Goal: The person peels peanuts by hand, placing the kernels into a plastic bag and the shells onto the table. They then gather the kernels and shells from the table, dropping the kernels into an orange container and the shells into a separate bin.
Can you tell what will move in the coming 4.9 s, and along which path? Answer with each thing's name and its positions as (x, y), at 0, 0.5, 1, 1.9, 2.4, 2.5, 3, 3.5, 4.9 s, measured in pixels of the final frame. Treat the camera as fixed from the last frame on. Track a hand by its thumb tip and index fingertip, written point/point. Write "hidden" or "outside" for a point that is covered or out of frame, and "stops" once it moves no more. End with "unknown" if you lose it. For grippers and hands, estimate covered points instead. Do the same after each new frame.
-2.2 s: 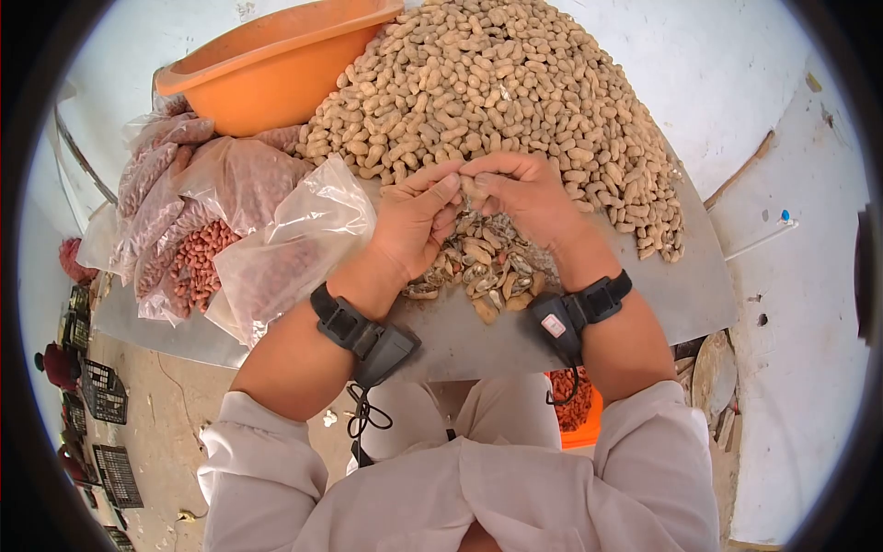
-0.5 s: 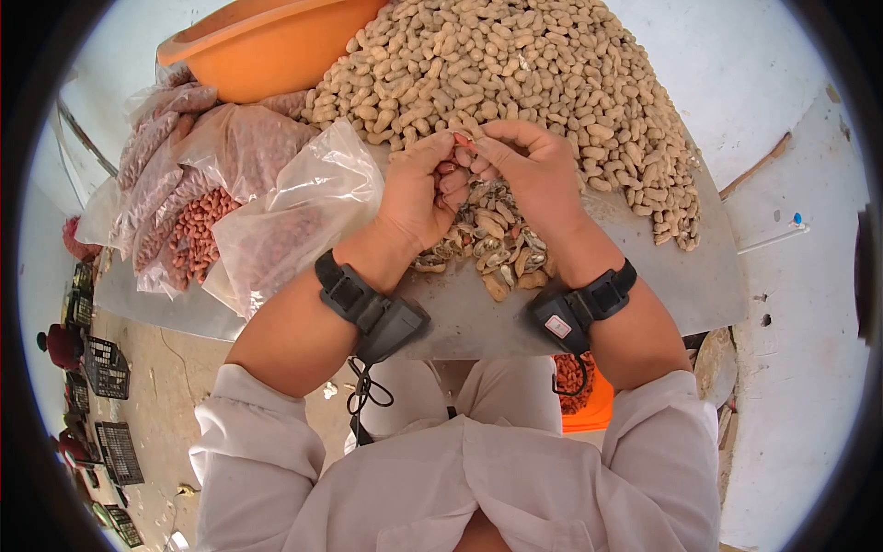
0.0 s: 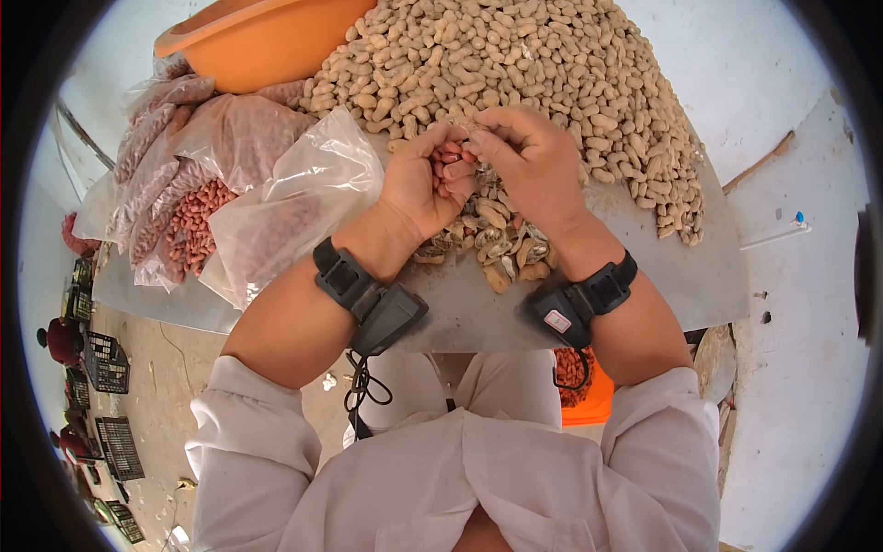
clear plastic bag of kernels: (295, 206) (295, 206) (295, 206) (346, 216) (339, 211) (338, 210) (316, 211) (291, 180) (271, 229)
peanut pod: (468, 134) (497, 121) hidden hidden hidden hidden hidden hidden hidden
handful of red peanut kernels: (446, 164) (439, 158) (454, 168) (481, 186) (442, 170) (419, 163) hidden hidden hidden
handful of empty peanut shells: (494, 235) (494, 235) (494, 235) (494, 235) (494, 235) (494, 235) (494, 235) (494, 235) (472, 265)
left hand: (440, 122)/(454, 140) (442, 114)/(460, 118) (488, 109)/(496, 104) (387, 169)/(384, 159) (343, 160)/(344, 116) (337, 161)/(333, 115) (288, 156)/(286, 110) (239, 124)/(248, 93) (432, 173)/(440, 158)
right hand: (486, 139)/(484, 124) (511, 125)/(513, 114) (523, 111)/(473, 104) (524, 171)/(479, 148) (488, 141)/(443, 135) (463, 128)/(416, 129) (345, 80)/(320, 109) (445, 52)/(429, 58) (469, 278)/(466, 195)

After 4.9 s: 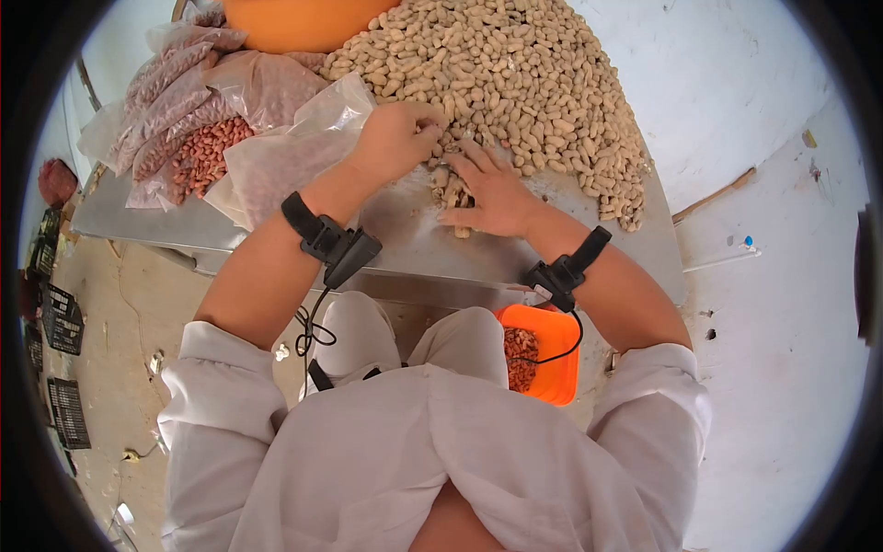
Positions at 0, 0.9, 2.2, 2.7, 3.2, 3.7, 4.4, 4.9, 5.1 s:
handful of empty peanut shells: (457, 189) (470, 204) (635, 369) hidden hidden hidden hidden hidden hidden
left hand: (432, 132)/(438, 124) (397, 116)/(403, 107) (396, 115)/(402, 105) stops
right hand: (445, 217)/(450, 157) (467, 208)/(464, 187) (646, 353)/(648, 354) (620, 351)/(623, 354) (576, 199)/(564, 173) (559, 200)/(549, 183) (490, 159)/(463, 144) (499, 159)/(482, 144) (494, 165)/(473, 149)

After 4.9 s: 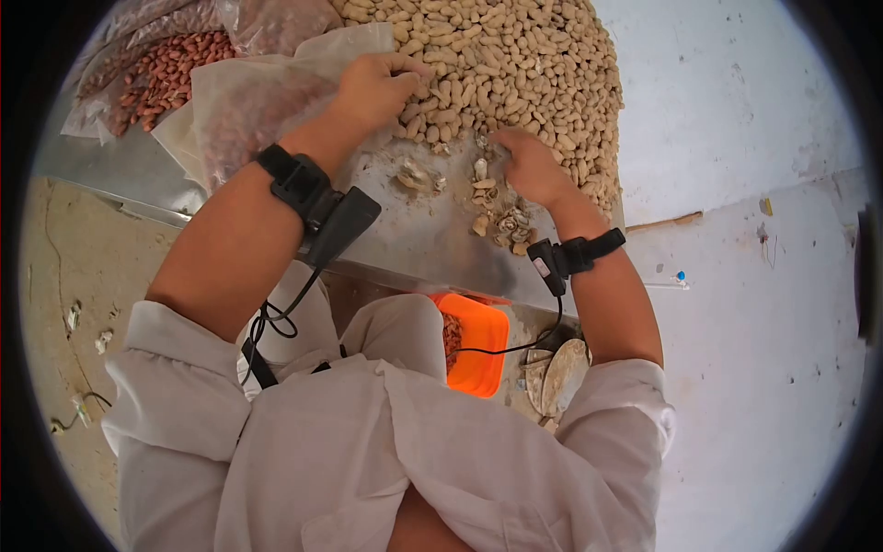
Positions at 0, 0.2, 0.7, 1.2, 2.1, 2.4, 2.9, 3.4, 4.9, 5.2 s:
small heap of peanut shell scraps: (505, 221) (505, 221) hidden hidden (497, 210) (481, 201) (482, 221) (488, 236) (568, 353) hidden
right hand: (507, 162)/(493, 140) (502, 168)/(484, 144) (414, 187)/(401, 163) (446, 179)/(436, 155) (511, 234)/(523, 201) (473, 215)/(496, 165) (474, 231)/(480, 202) (479, 259)/(499, 216) (573, 348)/(578, 342) (527, 363)/(530, 359)

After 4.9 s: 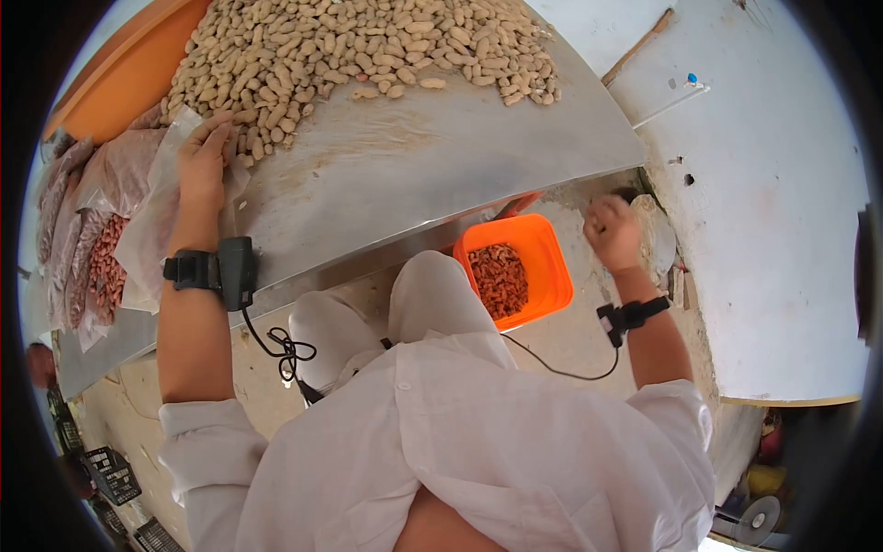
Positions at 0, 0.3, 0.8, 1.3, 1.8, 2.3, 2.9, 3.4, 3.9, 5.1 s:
left hand: (224, 125)/(231, 114) (224, 127)/(230, 115) (228, 80)/(235, 67) (254, 77)/(259, 64) (275, 92)/(274, 78) (277, 99)/(281, 87) (269, 80)/(275, 72) (288, 70)/(297, 67) (301, 81)/(307, 86) (306, 87)/(304, 69)
right hand: (589, 219)/(590, 208) (573, 254)/(577, 248) (602, 122)/(597, 109) (406, 64)/(407, 18) (329, 75)/(314, 38) (336, 91)/(314, 66) (293, 123)/(286, 116) (308, 75)/(304, 69) (304, 89)/(293, 82) (324, 68)/(311, 69)

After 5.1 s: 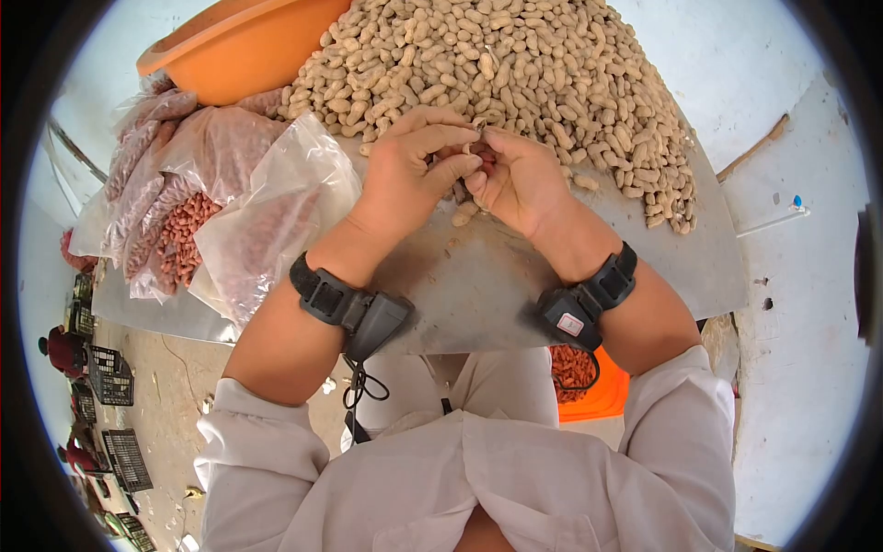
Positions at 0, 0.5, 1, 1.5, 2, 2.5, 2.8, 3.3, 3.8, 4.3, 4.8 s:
peanut pod: (473, 138) (439, 172) (445, 209) (444, 246) stops
peanut pod: hidden hidden (473, 167) (476, 147) (470, 145) (454, 136) (459, 128) (480, 138) (471, 133) (465, 226) (462, 233)
left hand: (466, 158)/(468, 135) (440, 149)/(443, 155) (459, 186)/(457, 196) (474, 167)/(471, 156) (463, 144)/(466, 139) (453, 139)/(456, 145) (451, 135)/(459, 142) (463, 158)/(467, 136) (469, 169)/(476, 144) (475, 211)/(480, 199) (464, 173)/(467, 155)
right hand: (486, 135)/(471, 131) (486, 213)/(475, 199) (486, 164)/(481, 161) (489, 139)/(479, 142) (474, 150)/(477, 136) (462, 149)/(457, 151) (467, 136)/(457, 152) (493, 122)/(475, 145) (479, 138)/(471, 156) (491, 166)/(487, 153) (484, 164)/(487, 158)

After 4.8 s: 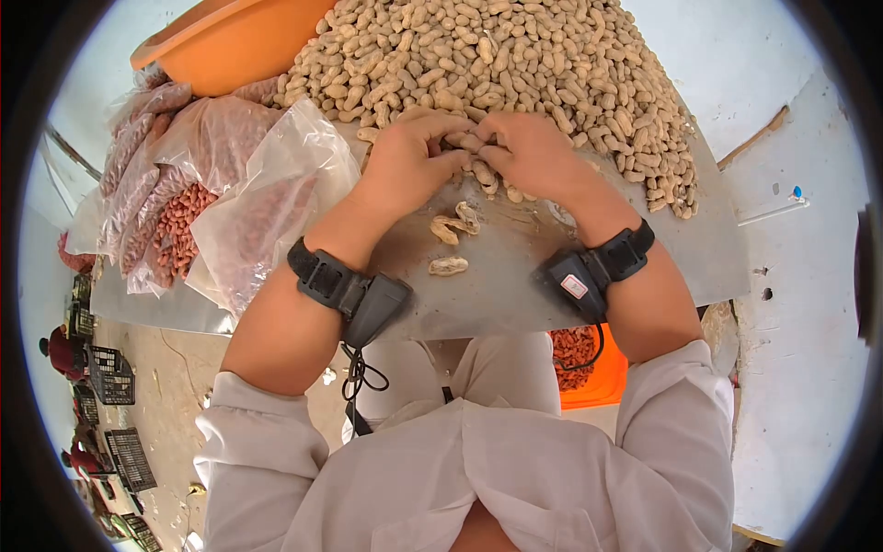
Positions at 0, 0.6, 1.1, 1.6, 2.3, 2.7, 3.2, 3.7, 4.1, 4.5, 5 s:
peanut pod: (468, 142) (470, 121) (470, 123) (468, 112) (461, 103) (477, 121) (462, 112) (433, 192) stops
peanut pod: hidden hidden hidden hidden hidden hidden hidden hidden (472, 161) (461, 161) (468, 117)
left hand: (464, 155)/(467, 137) (470, 132)/(480, 121) (472, 138)/(476, 147) (464, 120)/(479, 136) (452, 112)/(477, 114) (473, 132)/(481, 111) (465, 119)/(462, 102) (455, 132)/(460, 155) (456, 152)/(449, 155) (450, 164)/(449, 158) (459, 128)/(468, 119)
right hand: (484, 147)/(488, 141) (477, 118)/(471, 114) (472, 124)/(467, 121) (482, 112)/(469, 114) (488, 108)/(470, 107) (495, 110)/(477, 122) (471, 130)/(453, 119) (476, 166)/(465, 164) (488, 185)/(486, 175) (477, 174)/(476, 163) (480, 122)/(467, 111)

